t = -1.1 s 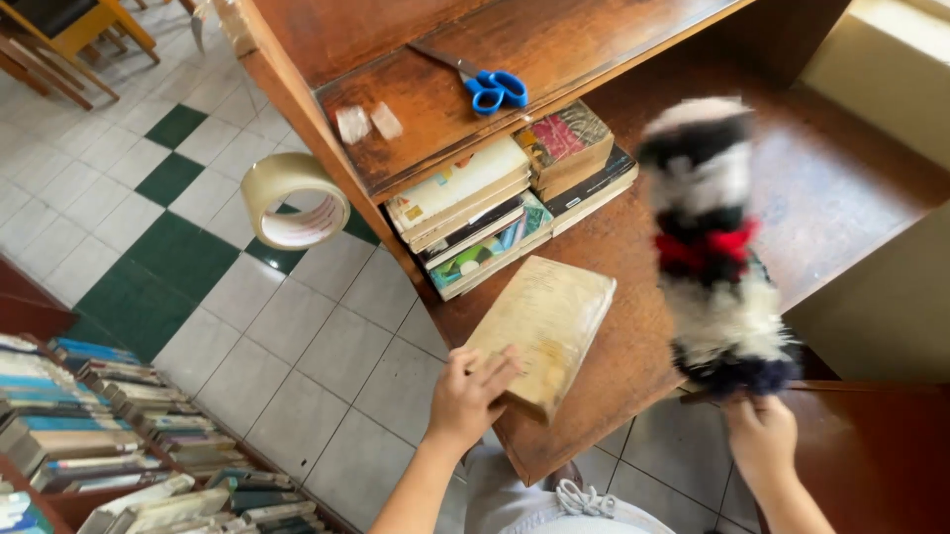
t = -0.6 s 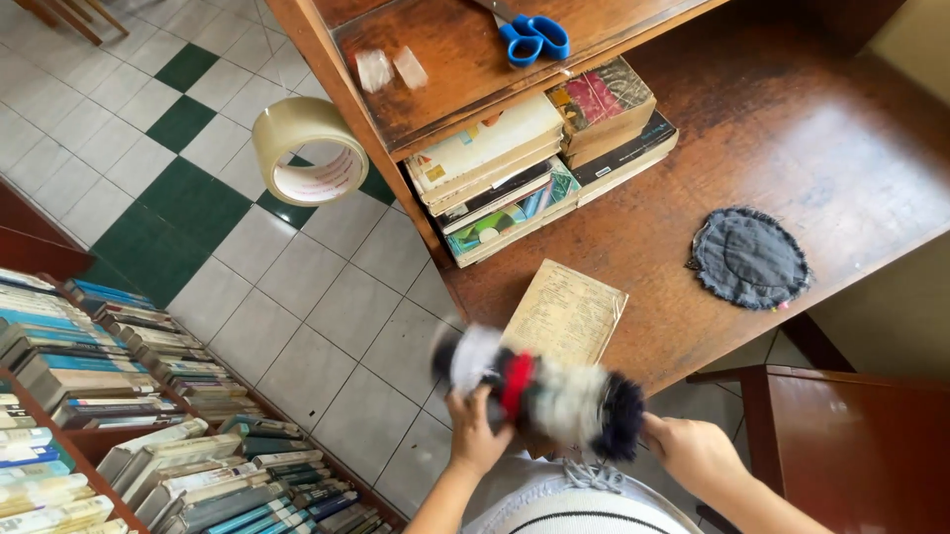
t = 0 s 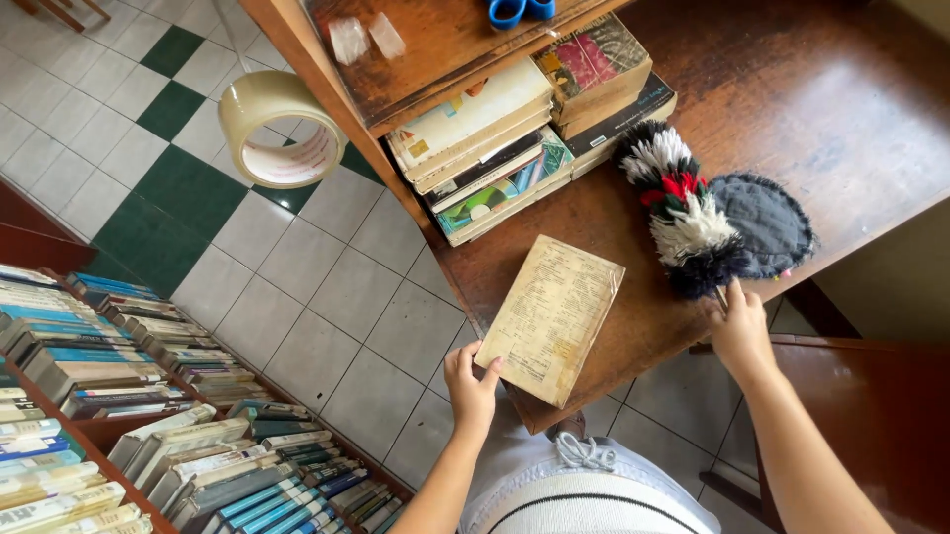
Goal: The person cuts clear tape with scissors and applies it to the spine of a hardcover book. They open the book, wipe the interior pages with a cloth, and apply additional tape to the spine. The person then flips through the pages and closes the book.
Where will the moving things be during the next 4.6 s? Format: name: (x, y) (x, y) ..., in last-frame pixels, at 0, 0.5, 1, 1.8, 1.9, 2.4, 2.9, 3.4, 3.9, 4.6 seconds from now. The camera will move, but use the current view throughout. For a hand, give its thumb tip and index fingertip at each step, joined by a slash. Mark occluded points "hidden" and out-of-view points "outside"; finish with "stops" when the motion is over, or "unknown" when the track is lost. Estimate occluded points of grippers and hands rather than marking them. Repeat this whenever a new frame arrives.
old yellowed book: (551, 319) (558, 312) (587, 328) (549, 314) (547, 317) (544, 316) (601, 339) stops
left hand: (499, 360)/(481, 346) (507, 371)/(498, 354) (605, 445)/(614, 421) (540, 392)/(524, 372) (539, 405)/(523, 381) (530, 406)/(517, 390) (576, 429)/(598, 406) (596, 397)/(605, 359) (647, 437)/(673, 421) (569, 384)/(580, 357)
right hand: (708, 300)/(733, 277) (613, 342)/(607, 324) (601, 374)/(588, 357) (593, 385)/(585, 339) (598, 383)/(587, 341) (604, 378)/(595, 340) (698, 331)/(653, 322) (674, 364)/(677, 345) (668, 371)/(664, 362) (684, 380)/(675, 368)

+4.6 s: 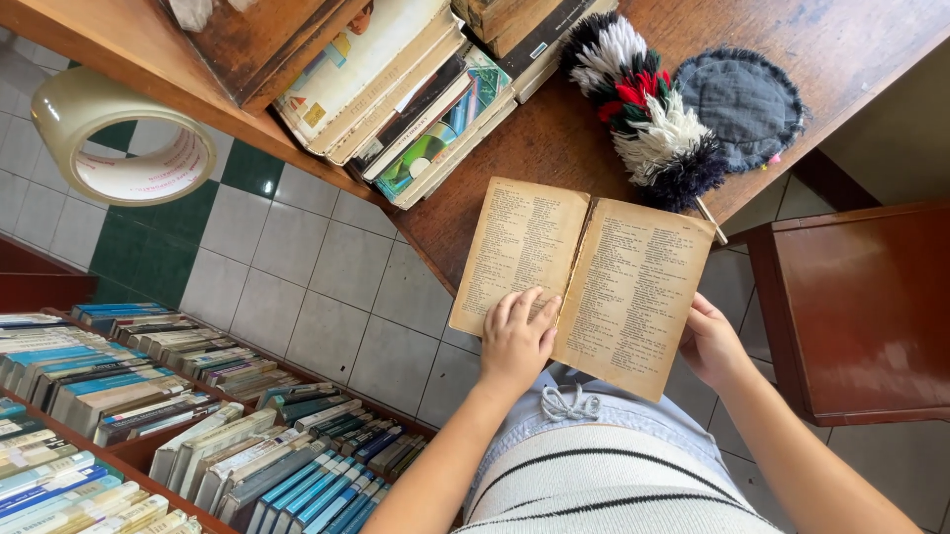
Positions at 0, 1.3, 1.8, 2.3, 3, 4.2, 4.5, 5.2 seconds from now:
old yellowed book: (579, 279) (575, 277) (575, 277) (572, 275) (526, 248) (477, 216) (478, 214) (458, 229)
left hand: (551, 329)/(558, 300) (548, 345)/(555, 306) (554, 358)/(555, 308) (533, 349)/(554, 312) (463, 312)/(479, 330) (472, 295)/(457, 279) (476, 294)/(457, 282) (193, 241)/(211, 217)
right hand: (671, 302)/(661, 290) (670, 298)/(658, 277) (674, 295)/(660, 279) (665, 301)/(652, 285) (641, 284)/(637, 297) (562, 263)/(547, 244) (543, 283)/(526, 263) outside

